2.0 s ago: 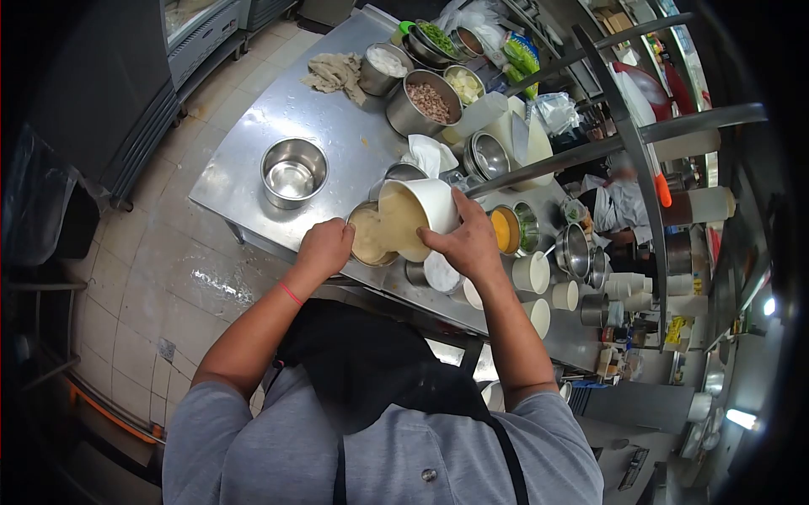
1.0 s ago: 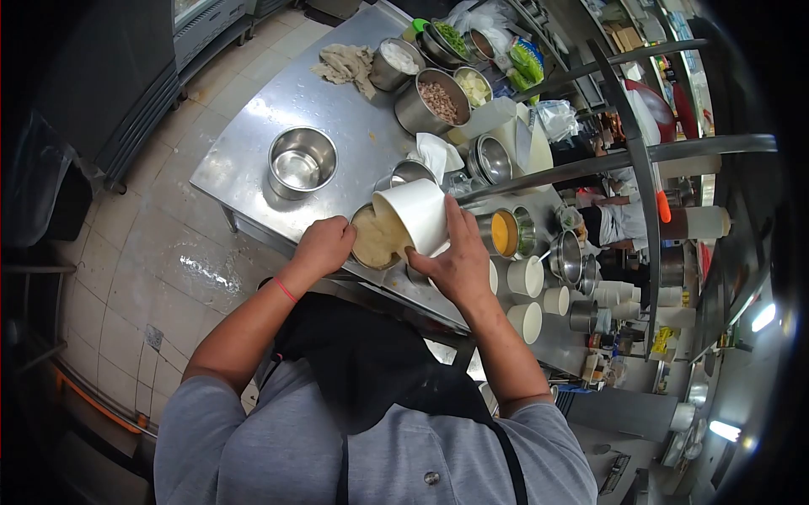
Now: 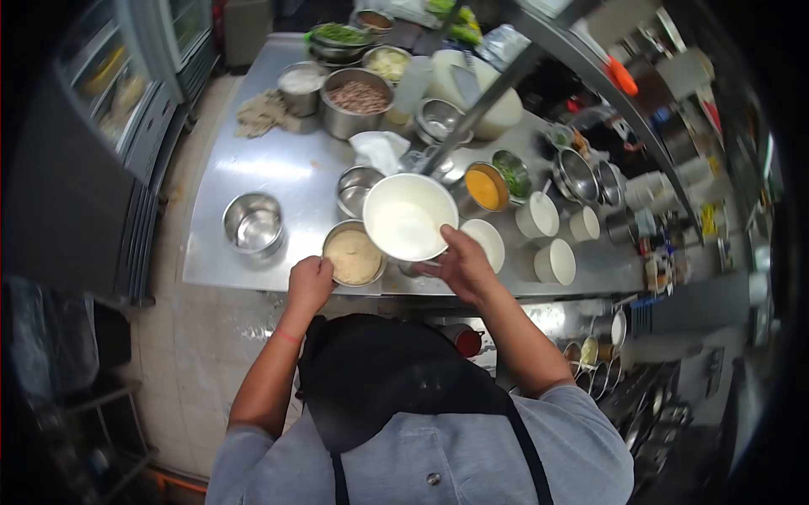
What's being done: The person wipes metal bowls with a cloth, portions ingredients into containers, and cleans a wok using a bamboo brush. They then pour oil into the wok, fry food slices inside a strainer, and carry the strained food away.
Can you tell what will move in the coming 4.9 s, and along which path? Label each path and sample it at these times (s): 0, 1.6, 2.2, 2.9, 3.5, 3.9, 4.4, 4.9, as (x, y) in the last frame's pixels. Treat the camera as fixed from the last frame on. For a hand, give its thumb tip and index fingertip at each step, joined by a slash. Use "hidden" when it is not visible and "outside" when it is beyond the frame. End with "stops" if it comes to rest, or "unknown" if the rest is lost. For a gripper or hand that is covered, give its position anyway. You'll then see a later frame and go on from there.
white paper tub: (410, 217) (614, 432) (532, 320) (572, 262) stops
metal spoon: (545, 191) (545, 191) (545, 191) (545, 191) (545, 191) (545, 191) (544, 184) (555, 206)
left hand: (329, 258)/(327, 277) (435, 286)/(437, 277) (431, 275)/(431, 262) (329, 265)/(320, 275) (324, 254)/(319, 266) (315, 269)/(301, 279) (382, 294)/(369, 292) (362, 306)/(350, 306)
right hand: (442, 233)/(433, 221) (597, 380)/(599, 388) (553, 334)/(546, 318) (537, 243)/(540, 237) (406, 240)/(413, 239) (544, 232)/(536, 247) (536, 186)/(538, 197) (580, 207)/(573, 209)

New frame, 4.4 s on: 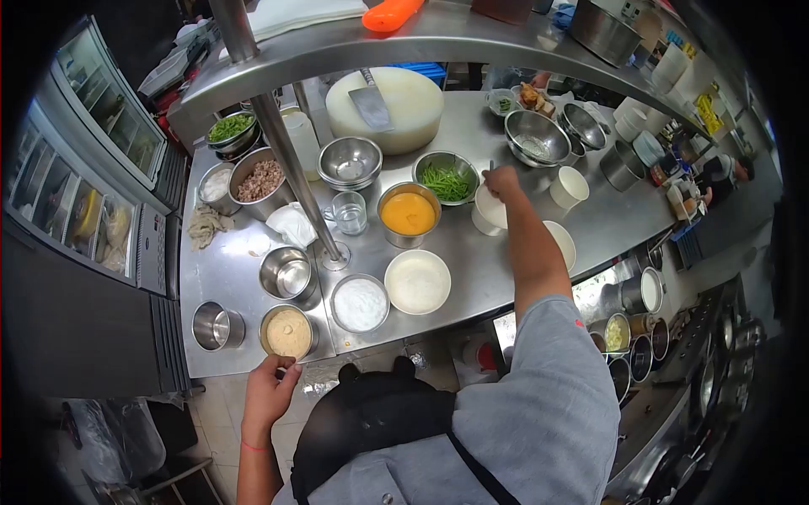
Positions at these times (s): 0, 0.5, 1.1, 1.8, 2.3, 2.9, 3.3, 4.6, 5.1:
white paper tub: (489, 211) (489, 211) (489, 211) (494, 208) (496, 244) (493, 251) (492, 250) (246, 336) (202, 300)
metal spoon: (492, 168) (500, 193) (480, 232) (436, 282) stops
left hand: (297, 369)/(292, 368) (297, 378)/(292, 378) (298, 380)/(292, 378) (286, 391)/(280, 390) (281, 389)/(277, 390) (277, 351)/(289, 361) (276, 350)/(289, 360) (219, 347)/(235, 327) (169, 318)/(180, 309)
right hand: (483, 174)/(489, 186) (528, 181)/(522, 188) (506, 213)/(499, 223) (506, 220)/(498, 236) (511, 264)/(507, 264) (506, 270)/(498, 279) (505, 269)/(499, 278) (266, 342)/(269, 332) (208, 299)/(214, 286)

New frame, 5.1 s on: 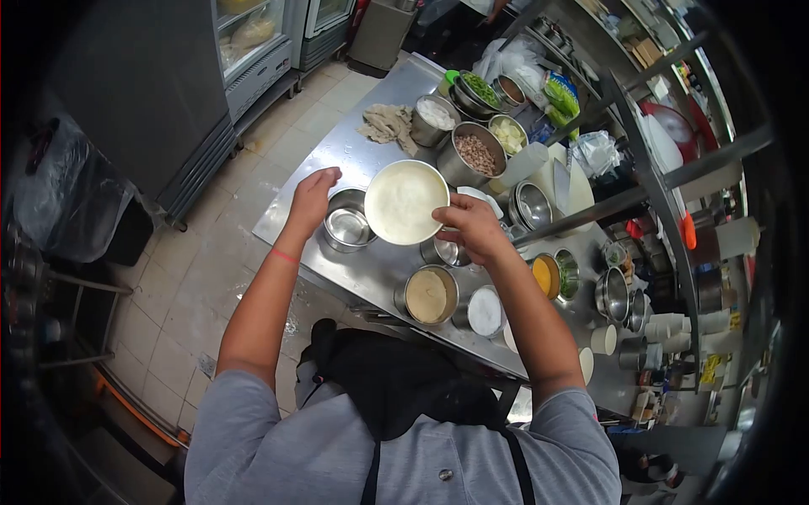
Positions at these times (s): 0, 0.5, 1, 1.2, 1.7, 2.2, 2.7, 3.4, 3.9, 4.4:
white paper tub: (407, 202) (397, 194) (384, 190) (376, 190) (369, 189) (385, 184) (462, 209) (624, 398) (617, 387) (590, 400)
small steel pot: (348, 221) (348, 221) (348, 221) (348, 221) (348, 221) (348, 221) (356, 221) (375, 218) (499, 324) (549, 357)
left hand: (328, 171)/(336, 173) (334, 154)/(358, 174) (324, 155)/(359, 173) (319, 156)/(357, 173) (310, 157)/(350, 170) (320, 181)/(320, 172) (332, 222)/(327, 229) (337, 211)/(340, 219) (476, 308)/(465, 314) (538, 360)/(527, 361)
right hand: (436, 215)/(434, 206) (412, 202)/(424, 189) (388, 207)/(423, 168) (383, 213)/(417, 165) (373, 225)/(403, 166) (390, 227)/(424, 167) (485, 232)/(483, 218) (591, 402)/(619, 414) (613, 408)/(610, 404) (590, 422)/(585, 416)

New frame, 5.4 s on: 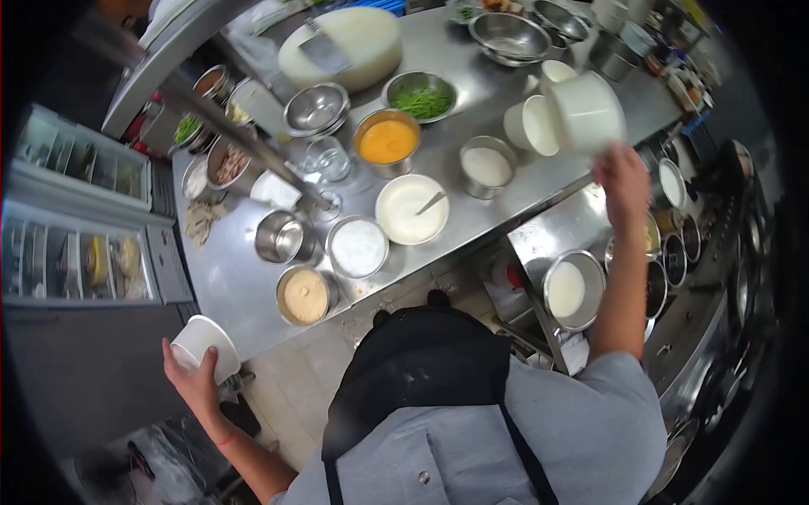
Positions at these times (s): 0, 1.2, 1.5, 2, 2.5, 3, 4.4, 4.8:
white paper tub: (585, 114) (432, 212) (304, 316) (284, 351) (271, 374) (262, 390) hidden hidden
white paper tub: (206, 350) (234, 362) (298, 333) (280, 362) (268, 384) (259, 400) (187, 378) (149, 381)
white paper tub: (531, 125) (531, 125) (531, 125) (498, 104) (495, 246) (278, 379) (184, 375) (147, 379)
left hand: (205, 354)/(163, 343) (202, 392)/(210, 355) (247, 349)/(274, 304) unknown
right hand: (612, 149)/(599, 142) (483, 271)/(465, 260) (349, 381)/(330, 367) (518, 115)/(510, 99) (524, 263)/(508, 253) (331, 400)/(325, 391) (200, 344)/(179, 321) (259, 66)/(291, 51)

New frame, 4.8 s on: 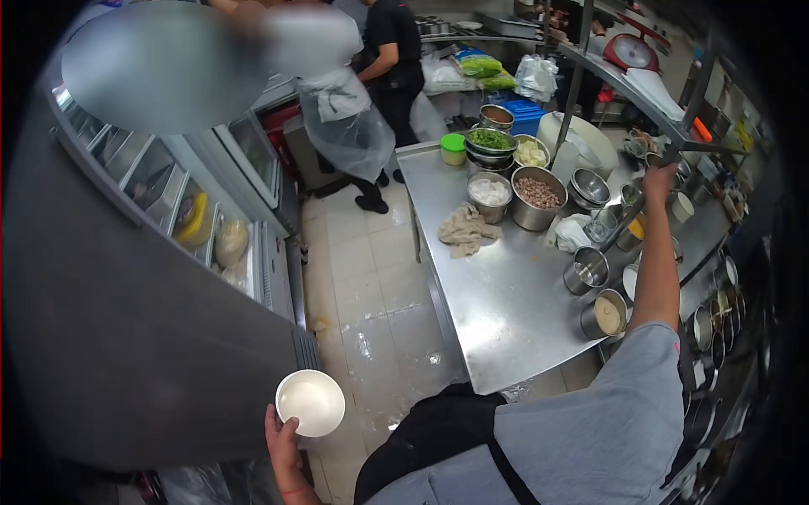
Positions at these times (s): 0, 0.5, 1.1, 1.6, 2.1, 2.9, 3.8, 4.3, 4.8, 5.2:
white paper tub: (308, 405) (302, 308) (286, 224) (352, 138) (398, 104) (504, 91) (584, 101) (621, 107) (694, 129) (703, 147)
white paper tub: (310, 403) (305, 305) (289, 221) (353, 138) (399, 104) (506, 86) (586, 99) (625, 104) (691, 129) (700, 146)
left hand: (294, 422)/(272, 407) (287, 308)/(274, 293) (276, 220)/(265, 221) (343, 131)/(349, 122) (395, 96)/(399, 92) (445, 87)/(441, 99) (502, 94)/(496, 99) (532, 111)/(528, 114) (559, 107)/(557, 110) (574, 111)/(570, 114)
right hand: (653, 159)/(665, 163) (654, 167)/(667, 171) (579, 90)/(607, 95) (615, 124)/(628, 132) (603, 116)/(615, 127) (497, 80)/(498, 78) (578, 90)/(580, 89) (622, 95)/(625, 95) (687, 122)/(685, 121) (695, 135)/(698, 140)

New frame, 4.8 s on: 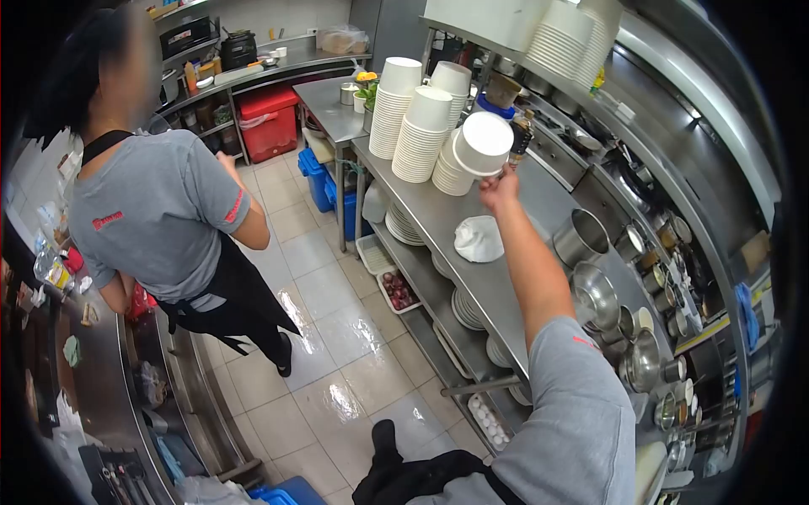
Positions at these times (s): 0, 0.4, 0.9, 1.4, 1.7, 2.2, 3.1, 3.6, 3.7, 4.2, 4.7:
left hand: (308, 499)/(300, 495) (311, 468)/(305, 468) (308, 455)/(298, 457) (435, 272)/(435, 251) (485, 144)/(495, 123) (487, 164)/(492, 146) outside/(663, 504) unknown
right hand: (506, 166)/(496, 165) (485, 147)/(488, 149) (455, 222)/(451, 223) (523, 489)/(525, 484) outside outside outside outside outside outside unknown

